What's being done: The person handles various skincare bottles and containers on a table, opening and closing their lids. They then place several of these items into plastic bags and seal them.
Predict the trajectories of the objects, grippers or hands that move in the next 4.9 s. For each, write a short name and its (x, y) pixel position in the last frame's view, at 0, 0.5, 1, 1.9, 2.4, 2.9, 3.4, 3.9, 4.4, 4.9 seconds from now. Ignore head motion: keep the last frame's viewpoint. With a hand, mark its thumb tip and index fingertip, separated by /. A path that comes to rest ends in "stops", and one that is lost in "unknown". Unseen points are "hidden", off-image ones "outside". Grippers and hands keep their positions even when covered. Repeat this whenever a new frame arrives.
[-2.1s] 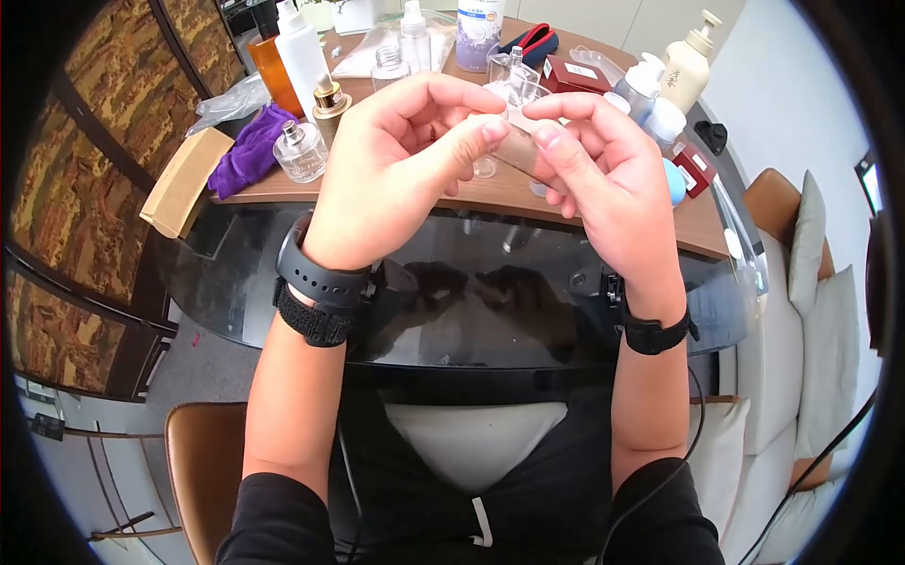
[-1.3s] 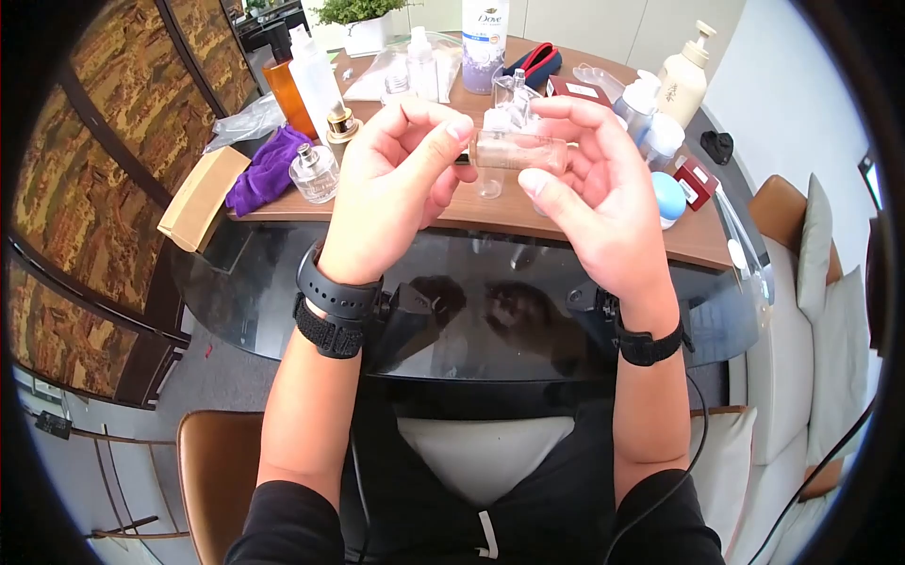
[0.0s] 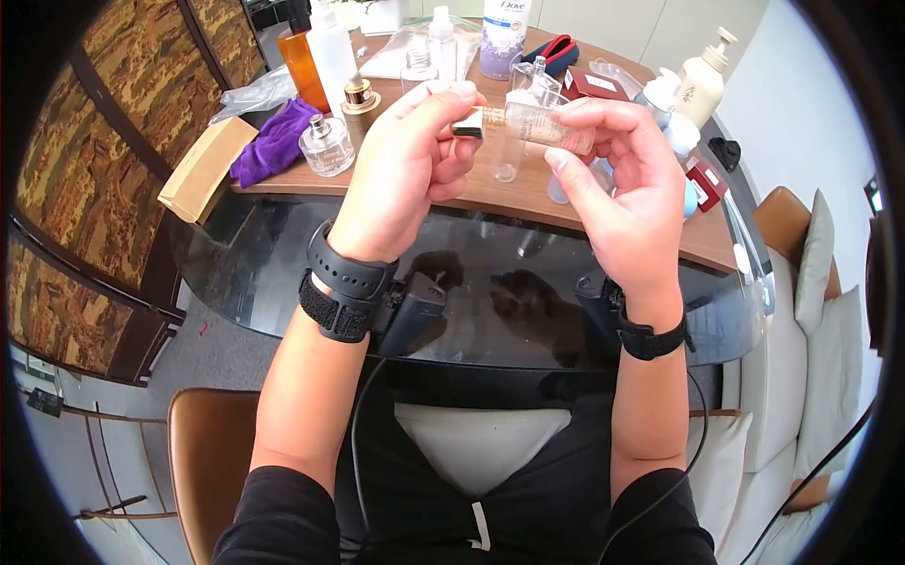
small clear glass bottle with gold cap: (530, 126) (531, 121) (524, 130) (505, 121) (442, 133) (447, 164) stops
frosted lavender bottle with gold cap: (563, 181) (563, 181) (563, 181) (563, 181) (563, 181) (583, 158) (551, 141) (507, 166) (527, 161) (522, 160)
left hand: (451, 90)/(481, 100) (486, 115)/(495, 103) (475, 96)/(494, 93) (471, 100)/(470, 88) (445, 131)/(442, 112) (458, 137)/(445, 107) (521, 185)/(529, 109) (499, 196)/(525, 137) (495, 194)/(506, 135) (505, 178)/(488, 119)
right hand: (555, 156)/(565, 118) (555, 139)/(569, 109) (552, 143)/(560, 118) (554, 142)/(564, 118) (606, 135)/(617, 116) (591, 139)/(609, 116) (580, 143)/(589, 109) (546, 190)/(557, 146) (570, 180)/(575, 140) (569, 195)/(595, 117)

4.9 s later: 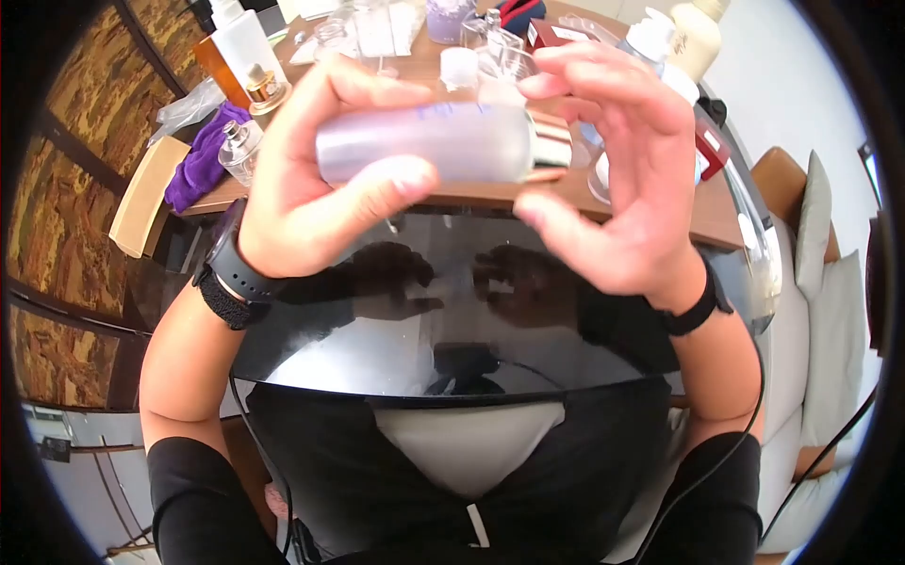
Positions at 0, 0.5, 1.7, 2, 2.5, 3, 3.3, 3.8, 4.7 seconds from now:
frosted lavender bottle with gold cap: (445, 143) (461, 163) (437, 139) (440, 138) (444, 128) (439, 120) (444, 130) (449, 139) (544, 120)
left hand: (425, 174)/(403, 88) (423, 214)/(402, 139) (414, 112)/(394, 154) (426, 141)/(417, 127) (429, 173)/(412, 108) (416, 155)/(396, 105) (424, 171)/(400, 117) (437, 190)/(406, 126) (404, 129)/(398, 87)
right hand: (535, 182)/(562, 63) (533, 214)/(542, 73) (556, 165)/(559, 151) (533, 175)/(552, 109) (539, 189)/(556, 82) (573, 143)/(589, 80) (629, 139)/(608, 54) (568, 155)/(577, 50) (578, 121)/(588, 81)

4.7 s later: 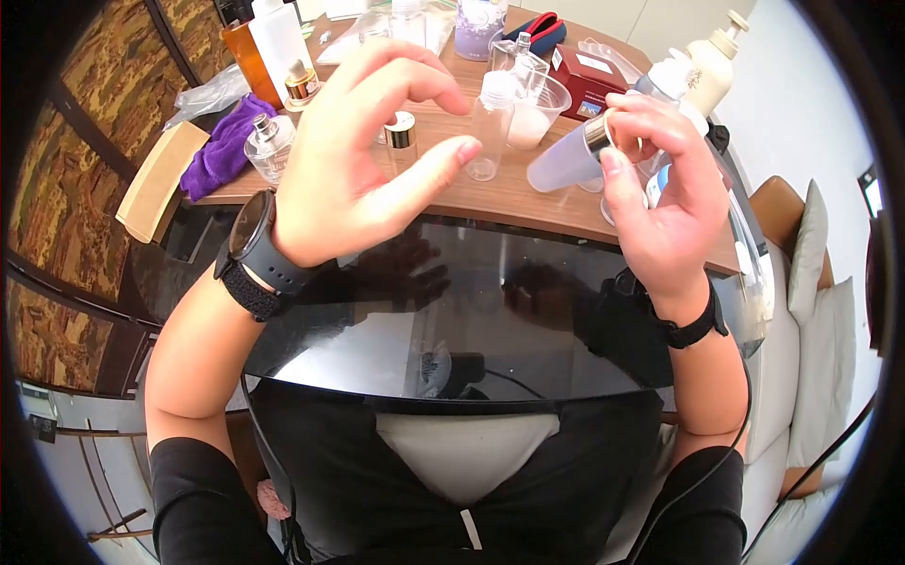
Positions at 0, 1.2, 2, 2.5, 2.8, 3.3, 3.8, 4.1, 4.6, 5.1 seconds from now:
small clear plastic bottle with screw cap: (491, 127) (491, 171) (500, 191) (545, 181) (549, 166) (535, 163) (542, 172) (542, 155) (556, 151) (555, 158)
left hand: (452, 146)/(452, 105) (445, 165)/(464, 142) (438, 201)/(464, 189) (459, 196)/(489, 175) (455, 198)/(455, 143) (449, 181)/(439, 115) (453, 187)/(444, 124) (441, 146)/(443, 108) (474, 179)/(471, 102) (428, 107)/(406, 159)
right hand: (606, 154)/(621, 121) (593, 162)/(596, 130) (592, 178)/(589, 157) (574, 214)/(585, 146) (595, 212)/(609, 132) (569, 231)/(622, 135) (594, 227)/(618, 135) (589, 203)/(616, 187) unknown

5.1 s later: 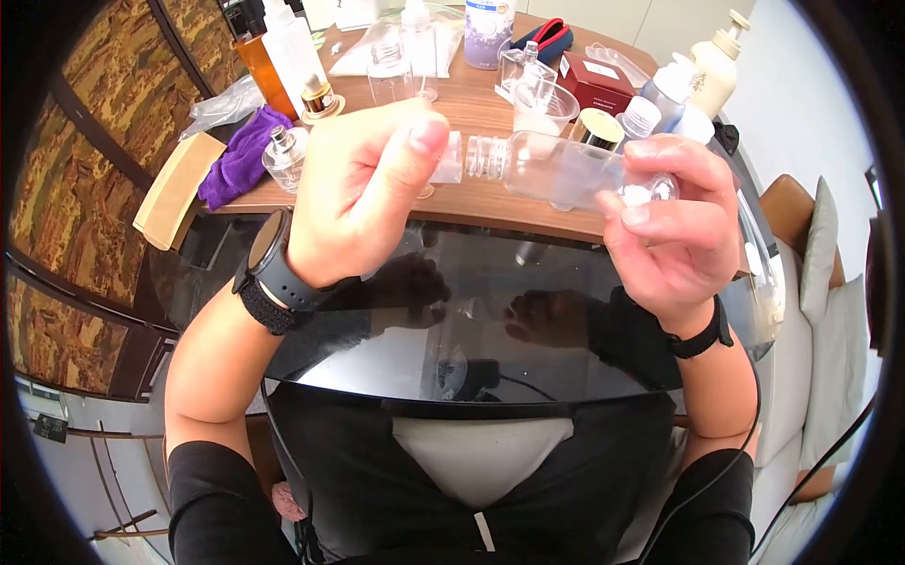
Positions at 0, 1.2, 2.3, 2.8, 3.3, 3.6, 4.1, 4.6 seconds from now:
small clear plastic bottle with screw cap: (561, 169) (552, 176) (483, 152) (485, 117) stops
taller clear plastic bottle with screw cap: (633, 126) (633, 126) (633, 126) (645, 153) (724, 154) (744, 164) (560, 194) (537, 188)
left hand: (440, 123)/(420, 172) (459, 174)/(489, 113) (461, 143)/(504, 91) (455, 137)/(504, 90) (462, 133)/(493, 88) (484, 153)/(483, 55) (484, 222)/(526, 169) (482, 228)/(497, 151)
right hand: (603, 203)/(625, 209) (581, 238)/(633, 178) (638, 128)/(645, 104) (641, 130)/(652, 111) (721, 130)/(770, 122) (810, 189)/(837, 166) (627, 211)/(650, 151) (620, 203)/(651, 119)

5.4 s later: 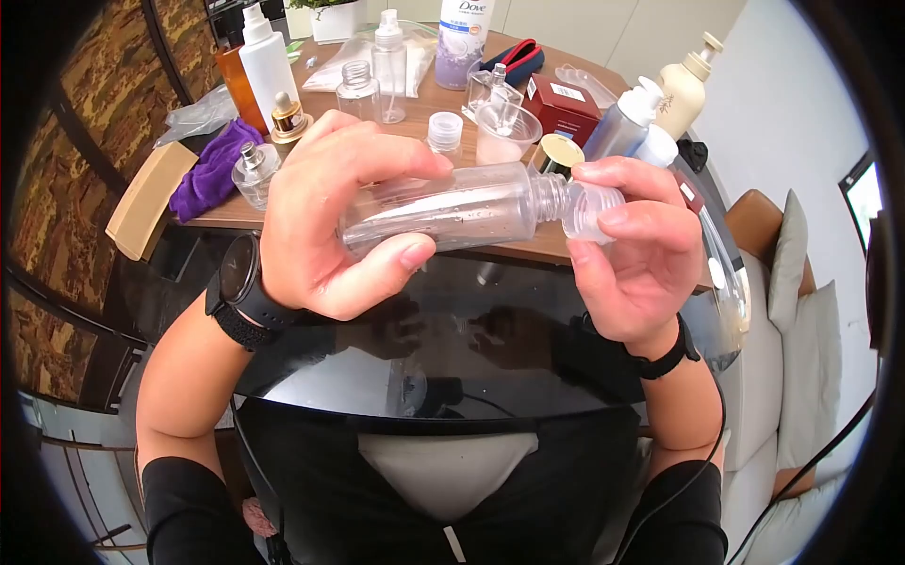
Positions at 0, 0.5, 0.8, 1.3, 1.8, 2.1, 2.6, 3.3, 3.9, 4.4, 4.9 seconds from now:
taller clear plastic bottle with screw cap: (460, 208) (487, 213) (482, 223) (473, 206) (469, 207) (472, 213) (508, 253) (689, 143) (601, 178) (594, 165) (594, 165)
small clear jar: (593, 235) (593, 235) (593, 235) (593, 235) (593, 235) (593, 235) (593, 235) (593, 235) (593, 235) (594, 239) (481, 282)
white jar lid: (599, 226) (599, 226) (599, 226) (599, 226) (599, 226) (599, 226) (599, 226) (599, 226) (599, 226) (602, 225) (512, 273)
left hand: (420, 262)/(423, 164) (430, 253)/(457, 188) (430, 244)/(456, 210) (435, 246)/(451, 163) (432, 248)/(449, 160) (434, 253)/(450, 163) (449, 304)/(454, 207) (439, 260)/(446, 180) (444, 255)/(459, 189) (448, 258)/(457, 214) (474, 314)/(491, 240)
right hand: (575, 240)/(603, 214) (565, 250)/(587, 180) (574, 251)/(575, 198) (573, 241)/(643, 157) (596, 233)/(628, 132) (571, 256)/(641, 160) (571, 271)/(592, 220) (746, 156)/(759, 126) (609, 150)/(627, 137) (592, 232)/(632, 234) (508, 308)/(514, 249)

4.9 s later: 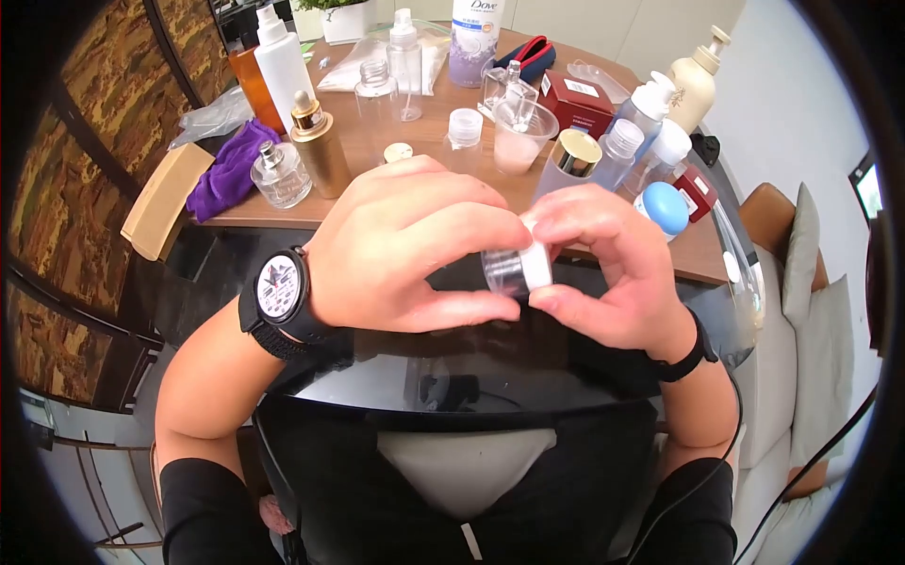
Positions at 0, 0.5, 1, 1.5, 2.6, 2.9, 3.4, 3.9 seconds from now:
small clear jar: (506, 273) (508, 260) (506, 260) (492, 246) (506, 261) (513, 255) (507, 250) (501, 251)
white jar lid: (536, 264) (537, 256) (536, 255) (565, 235) (542, 255) (540, 323) (540, 323) hidden
left hand: (499, 305)/(516, 231) (494, 284)/(512, 234) (492, 287)/(508, 234) (474, 270)/(487, 171) (497, 289)/(521, 226) (497, 285)/(520, 221) (487, 268)/(512, 204) (448, 259)/(477, 196)
right hand: (533, 299)/(538, 239) (541, 285)/(545, 199) (525, 308)/(527, 202) (554, 267)/(560, 227) (542, 299)/(555, 198) (544, 299)/(563, 171) (553, 397)/(558, 354) (586, 401)/(585, 359)

